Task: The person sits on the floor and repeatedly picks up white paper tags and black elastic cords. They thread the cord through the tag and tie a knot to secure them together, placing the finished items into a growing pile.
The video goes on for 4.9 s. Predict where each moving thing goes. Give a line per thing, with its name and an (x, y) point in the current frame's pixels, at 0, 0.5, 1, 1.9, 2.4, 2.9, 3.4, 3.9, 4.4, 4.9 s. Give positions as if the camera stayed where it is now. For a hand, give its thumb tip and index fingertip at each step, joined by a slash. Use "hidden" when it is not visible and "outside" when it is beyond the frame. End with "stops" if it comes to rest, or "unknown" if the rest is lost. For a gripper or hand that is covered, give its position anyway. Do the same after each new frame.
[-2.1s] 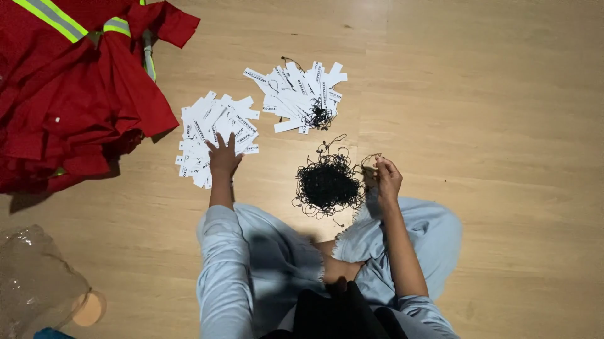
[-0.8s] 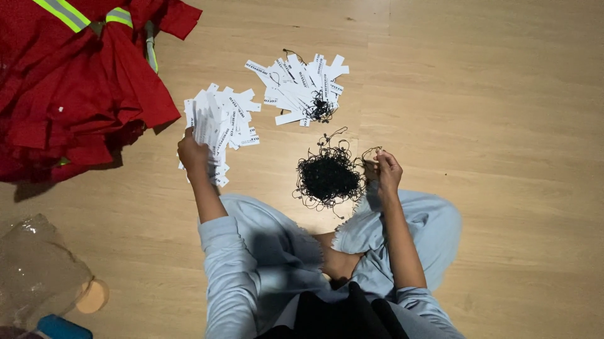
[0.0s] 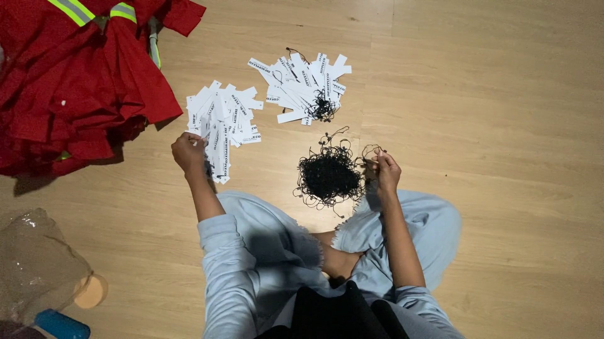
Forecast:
white paper tag: (204, 130) (191, 119) (251, 127) (318, 180) (321, 183) (321, 184) (323, 178) (327, 171) (321, 178) (323, 179)
black elastic cord: (369, 153) (369, 153) (358, 163) (330, 176) (329, 177) (330, 176) (342, 172) (349, 169) (326, 179) (326, 179)
left hand: (204, 140)/(199, 140) (183, 130)/(182, 128) (264, 146)/(260, 142) (318, 184)/(321, 171) (321, 188)/(326, 173) (324, 187)/(328, 176) (323, 183)/(320, 179) (315, 177)/(311, 173) (320, 181)/(317, 174) (320, 180)/(321, 175)
right hand: (379, 152)/(376, 150) (374, 152)/(374, 151) (358, 159)/(362, 158) (328, 175)/(329, 173) (329, 176)/(331, 175) (330, 175)/(333, 174) (340, 171)/(344, 172) (345, 167)/(349, 168) (324, 177)/(327, 176) (325, 178)/(328, 177)

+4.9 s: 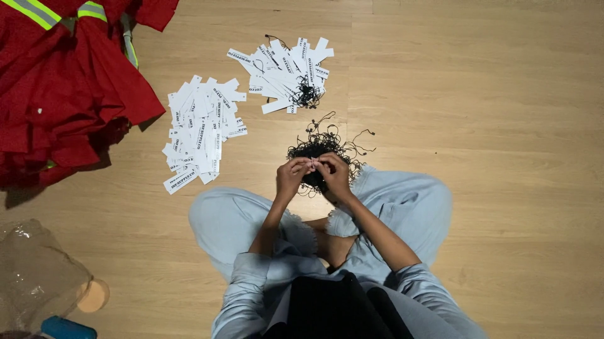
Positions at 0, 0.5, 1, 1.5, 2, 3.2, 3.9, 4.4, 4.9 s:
white paper tag: (312, 163) (301, 156) (288, 155) (297, 159) hidden hidden hidden hidden hidden
black elastic cord: (315, 163) (319, 148) (319, 145) (312, 151) (314, 159) stops
left hand: (310, 165)/(311, 159) (294, 155)/(297, 154) (286, 152)/(285, 152) (292, 154)/(292, 154) (306, 159)/(308, 154) (313, 164)/(311, 160) stops
right hand: (315, 162)/(317, 160) (341, 145)/(341, 146) (353, 139)/(353, 138) (325, 154)/(326, 148) (321, 161)/(322, 155) (317, 164)/(316, 156) (319, 161)/(320, 156) stops

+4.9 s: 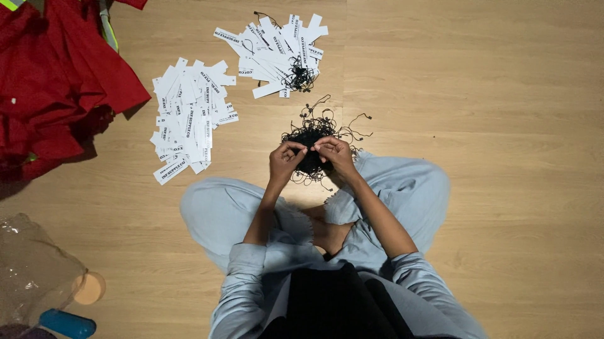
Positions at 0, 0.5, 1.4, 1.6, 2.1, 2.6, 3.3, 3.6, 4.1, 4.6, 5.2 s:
white paper tag: hidden hidden hidden hidden hidden hidden (255, 55) (274, 78) stops
black elastic cord: (310, 149) (310, 149) (309, 149) (309, 149) (309, 150) (304, 150) (271, 29) hidden hidden hidden hidden
right hand: (315, 147)/(315, 142) (314, 150)/(315, 143) (312, 151)/(313, 144) (313, 150)/(313, 144) (310, 152)/(309, 146) (307, 152)/(305, 147) (282, 20)/(283, 23) (302, 73)/(307, 75) (298, 115)/(294, 110) (312, 149)/(310, 137) (319, 142)/(319, 138)

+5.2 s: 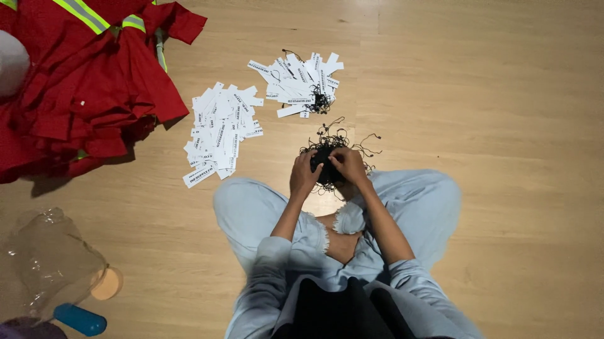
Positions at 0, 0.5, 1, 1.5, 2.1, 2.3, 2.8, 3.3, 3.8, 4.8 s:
left hand: (321, 164)/(316, 152) (329, 168)/(320, 151) (334, 160)/(327, 149) (329, 161)/(324, 155) (315, 167)/(314, 167) (310, 168)/(308, 168) (308, 171)/(307, 171) (303, 169)/(301, 169) stops
right hand: (329, 157)/(329, 154) (337, 144)/(335, 140) (335, 138)/(332, 133) (332, 138)/(331, 132) (324, 152)/(321, 152) (327, 152)/(325, 150) (315, 160)/(332, 152) (341, 149)/(352, 141) (307, 164)/(306, 153) (319, 150)/(319, 150)

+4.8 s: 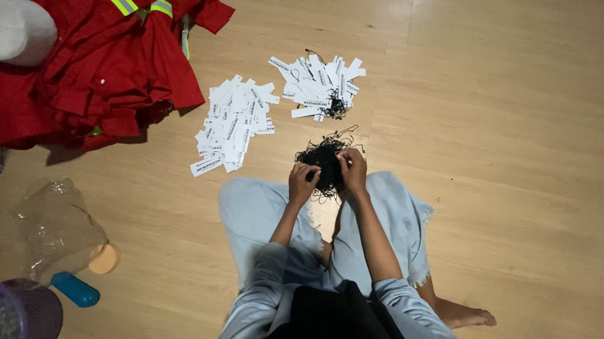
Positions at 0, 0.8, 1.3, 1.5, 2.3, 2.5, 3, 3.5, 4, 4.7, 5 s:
white paper tag: hidden hidden hidden hidden hidden hidden (252, 141) (298, 170) (312, 180) (317, 184) (319, 183)
black elastic cord: hidden (356, 150) (366, 149) (364, 149) (362, 148) (362, 147) (358, 150) (333, 162) (322, 169) stops
left hand: (320, 172)/(319, 170) (311, 168)/(311, 164) (294, 158)/(293, 156) (253, 151)/(248, 144) (245, 157)/(231, 148) (244, 158)/(231, 148) (251, 153)/(248, 138) (300, 164)/(301, 158) (315, 170)/(314, 166) stops
right hand: (339, 154)/(339, 154) (362, 148)/(362, 144) (377, 145)/(380, 145) (373, 145)/(377, 147) (371, 145)/(372, 145) (371, 145)/(372, 142) (364, 146)/(365, 143) (332, 159)/(333, 156) (319, 171)/(320, 168) stops

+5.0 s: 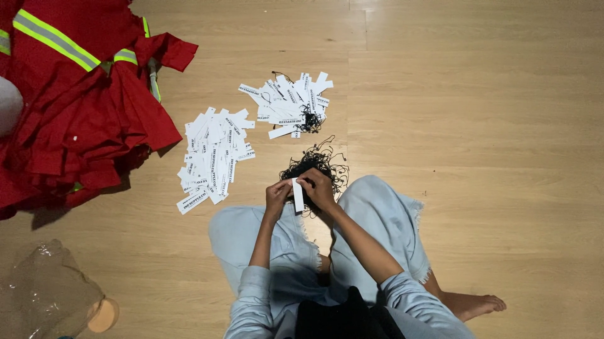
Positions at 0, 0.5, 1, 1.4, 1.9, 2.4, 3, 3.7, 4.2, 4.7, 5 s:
white paper tag: (298, 195) (300, 194) (294, 187) (273, 178) (269, 176) (270, 180) (278, 186) (290, 191) stops
black elastic cord: (295, 179) (295, 179) (290, 176) (286, 170) (284, 171) (286, 171) (291, 176) (296, 179) stops
left hand: (291, 182)/(294, 179) (293, 182)/(293, 177) (286, 180)/(287, 177) (261, 174)/(263, 174) (257, 175)/(257, 175) (261, 175)/(259, 177) (275, 179)/(273, 178) (288, 182)/(289, 178) stops
right hand: (297, 179)/(298, 178) (298, 179)/(296, 178) (298, 179)/(297, 178) (313, 167)/(312, 166) (309, 170)/(310, 165) (309, 170)/(310, 164) (305, 175)/(307, 167) (300, 177)/(301, 171) (299, 178)/(299, 173) stops

